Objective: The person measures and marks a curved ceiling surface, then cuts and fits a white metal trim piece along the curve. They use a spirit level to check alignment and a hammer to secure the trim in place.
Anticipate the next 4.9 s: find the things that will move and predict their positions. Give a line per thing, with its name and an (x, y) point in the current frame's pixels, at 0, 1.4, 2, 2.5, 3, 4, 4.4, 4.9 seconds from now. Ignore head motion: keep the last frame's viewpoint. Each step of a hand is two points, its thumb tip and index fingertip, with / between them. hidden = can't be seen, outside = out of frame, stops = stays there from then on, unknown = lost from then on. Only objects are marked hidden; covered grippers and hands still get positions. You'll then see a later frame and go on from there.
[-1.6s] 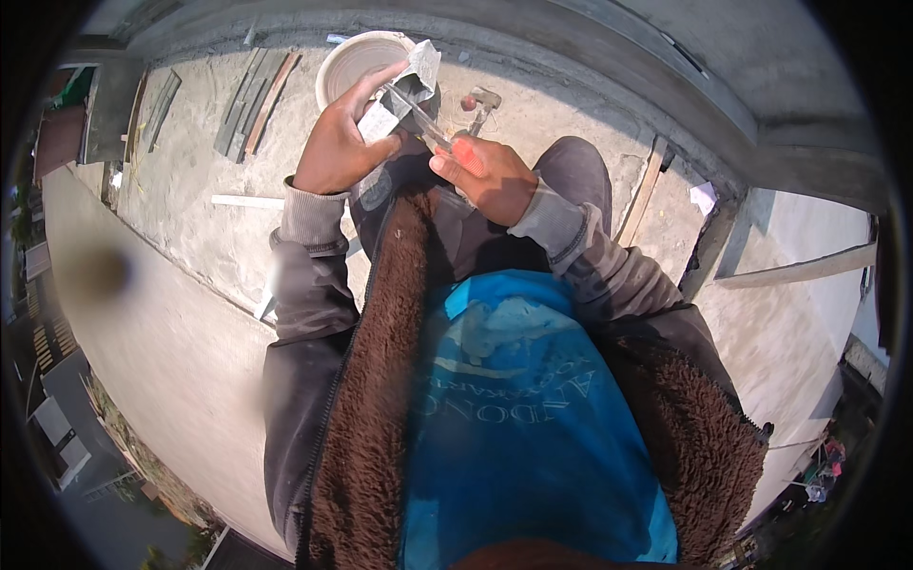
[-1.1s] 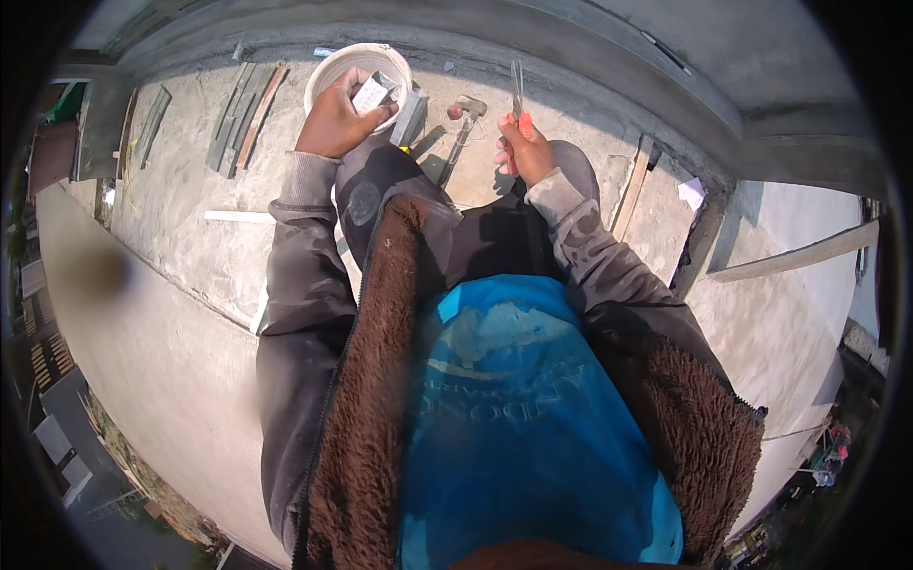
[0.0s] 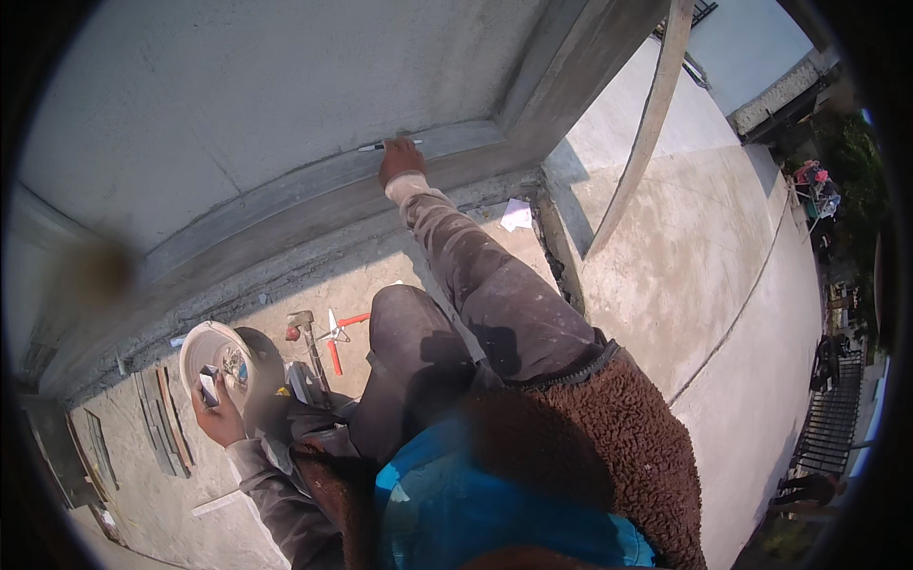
black marker pen with white end: (391, 144) (449, 163) hidden hidden hidden hidden hidden hidden
left hand: (218, 378)/(201, 376) (419, 305)/(413, 308) (273, 345)/(284, 355) (273, 352)/(282, 363) stops
right hand: (385, 165)/(386, 148) (430, 276)/(433, 268) outside outside outside outside outside outside

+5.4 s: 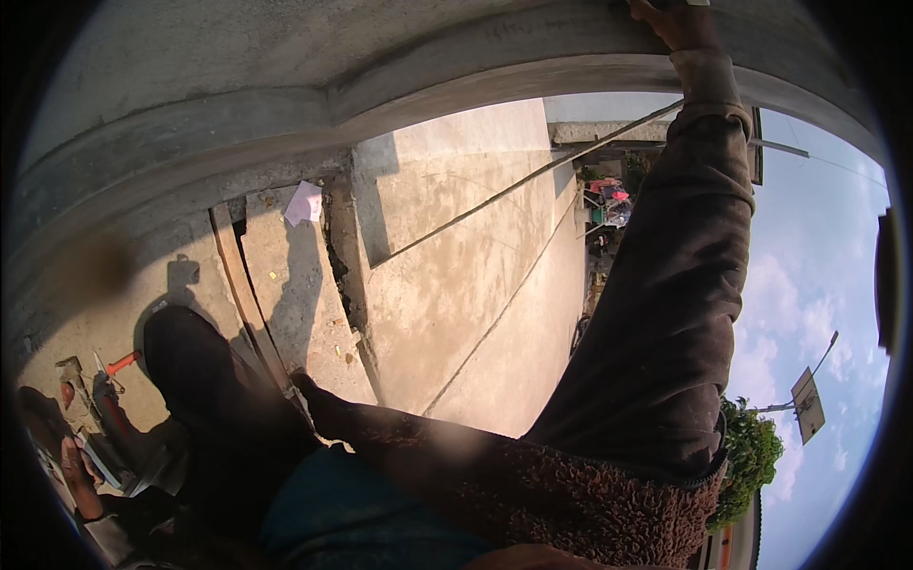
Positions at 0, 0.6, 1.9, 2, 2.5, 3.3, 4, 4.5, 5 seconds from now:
black marker pen with white end: (693, 3) (694, 0) (842, 135) (846, 131) hidden hidden (835, 90) hidden hidden
right hand: outside/(641, 5) outside/(645, 7) (848, 116)/(847, 121) unknown

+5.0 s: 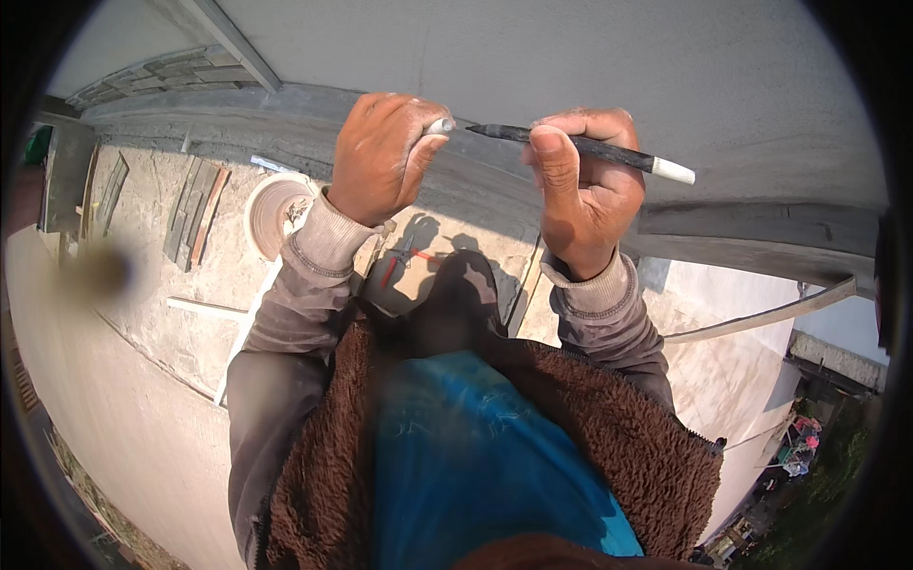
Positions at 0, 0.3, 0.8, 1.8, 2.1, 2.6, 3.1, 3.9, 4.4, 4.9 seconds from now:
long white metal channel trim: (262, 296) (262, 296) (262, 296) (271, 291) (285, 286) (308, 269) (334, 246) (335, 245) (321, 252) (481, 145)
black marker pen with white end: (585, 147) (464, 227) (430, 240) (400, 272) stops
small white pen cap: (442, 125) (395, 236) (405, 249) hidden hidden hidden hidden hidden hidden hidden
left hand: (446, 136)/(443, 121) (395, 244)/(390, 229) (274, 318)/(271, 312) (189, 336)/(194, 326) (188, 314)/(193, 307) (203, 281)/(209, 274) (206, 282)/(205, 252) (199, 291)/(182, 263) (212, 286)/(205, 249) (287, 82)/(317, 57)
right hand: (527, 139)/(540, 135) (408, 243)/(420, 238) (418, 234)/(418, 241) (335, 299)/(320, 276) (353, 309)/(346, 285) (385, 305)/(385, 283) (444, 290)/(449, 272) (447, 293)/(463, 269) (481, 283)/(496, 267) (684, 279)/(698, 281)

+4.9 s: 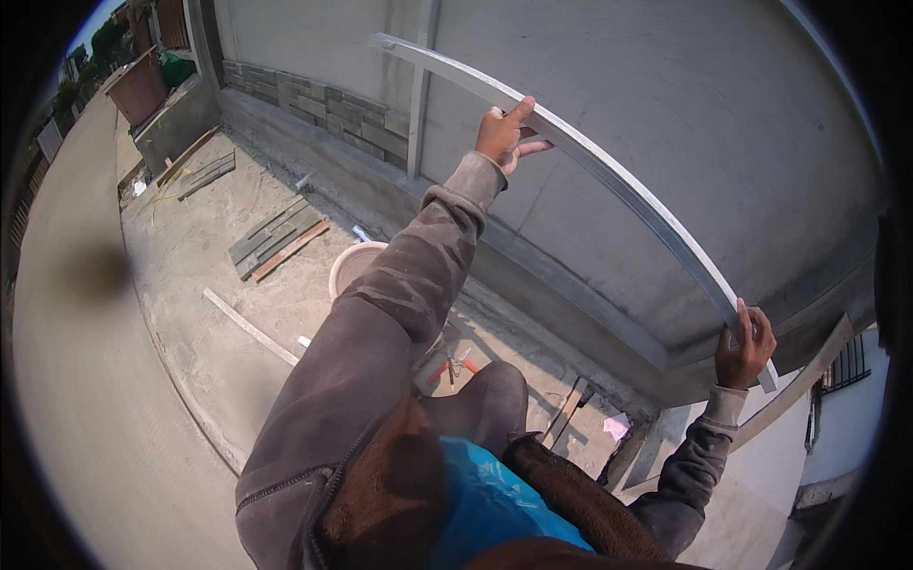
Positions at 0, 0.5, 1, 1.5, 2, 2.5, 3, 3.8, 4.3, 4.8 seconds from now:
long white metal channel trim: (613, 174) (632, 175) (647, 178) (668, 196) (671, 192) (642, 180) (626, 167) (647, 186) (662, 194) (654, 196)
left hand: (533, 98)/(529, 112) (581, 116)/(565, 123) (581, 116)/(570, 118) (551, 97)/(542, 99) unknown
right hand: (731, 330)/(742, 300) (742, 318)/(751, 296) (741, 306)/(750, 286) (725, 281)/(734, 265) (723, 270)/(731, 255) (732, 300)/(739, 279) (732, 290)/(739, 268) (727, 289)/(736, 269) (721, 272)/(726, 258) (713, 272)/(717, 260)

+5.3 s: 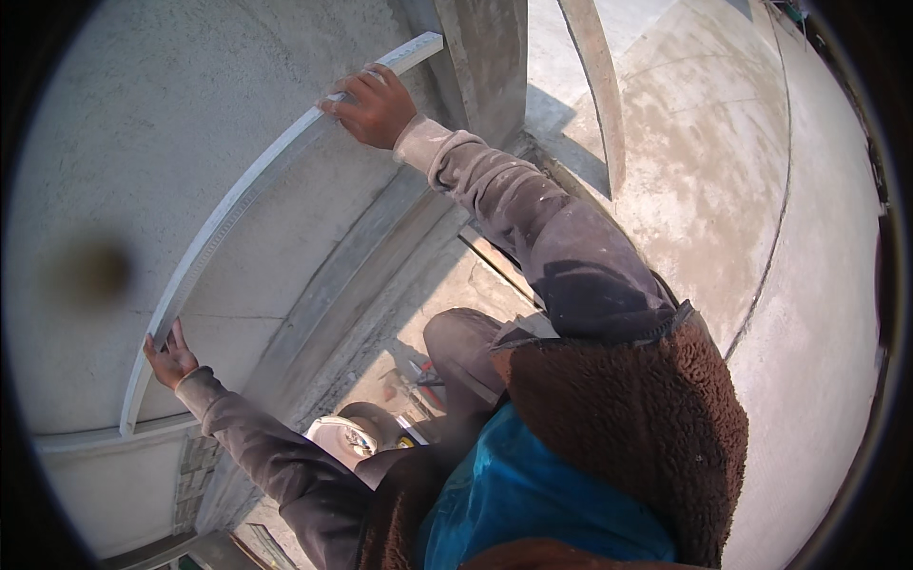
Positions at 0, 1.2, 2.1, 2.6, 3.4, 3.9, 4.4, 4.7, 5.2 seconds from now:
long white metal channel trim: (228, 211) (213, 176) (201, 204) (195, 206) (203, 212) (214, 191) (230, 201) (263, 253) (346, 454)
left hand: (143, 335)/(151, 331) (129, 361)/(133, 348) (130, 374)/(132, 364) (135, 339)/(146, 334) (138, 356)/(148, 357) (131, 360)/(134, 350) (134, 358)/(140, 351) (157, 364)/(163, 374) (312, 548)/(313, 566)
right hand: (336, 114)/(319, 111) (391, 11)/(397, 9) (379, 1)/(383, 10) outside outside outside (393, 32)/(404, 40) (438, 113)/(432, 119) (361, 333)/(358, 328)

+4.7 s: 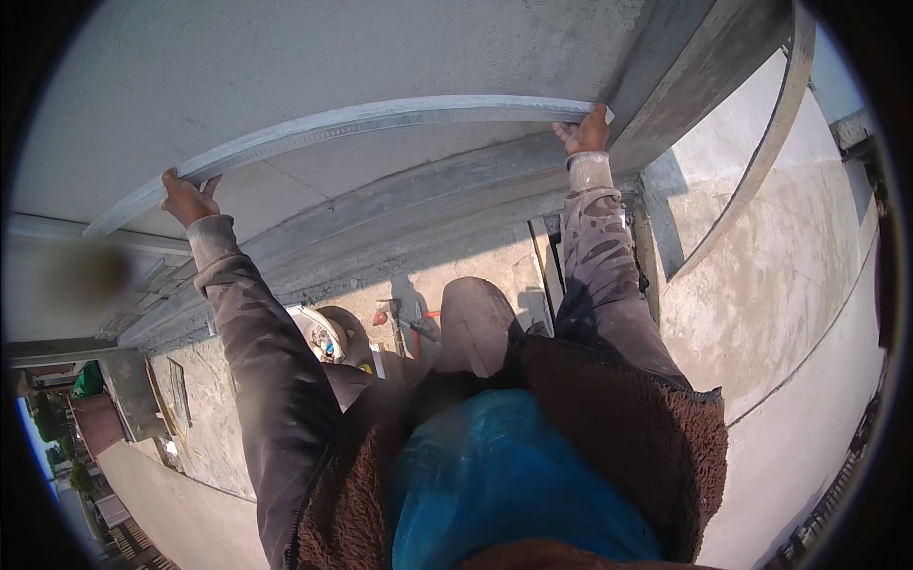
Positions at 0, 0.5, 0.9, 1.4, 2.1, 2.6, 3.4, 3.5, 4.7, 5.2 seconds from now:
long white metal channel trim: (357, 120) (320, 362) (326, 411) (320, 407) (319, 448) (324, 465) (326, 457) stops
red-handled tin snips: (421, 322) (421, 322) (421, 322) (425, 314) (510, 332) (422, 369) (422, 370) (421, 369) (408, 371) (415, 374)
left hand: (174, 174)/(173, 187) (228, 435)/(219, 451) (335, 402)/(319, 383) (336, 399)/(320, 386) (353, 401)/(334, 385) (357, 413)/(333, 403) (362, 410)/(341, 394) (360, 410)/(339, 394) (362, 402)/(342, 387) (354, 406)/(334, 390)
right hand: (594, 101)/(580, 102) (412, 253)/(407, 246) (398, 324)/(403, 313) (437, 308)/(435, 296) (506, 348)/(513, 332) (432, 390)/(437, 369) (426, 389)/(428, 378) (424, 390)/(426, 377) (409, 395)/(410, 380) (415, 399)/(427, 392)

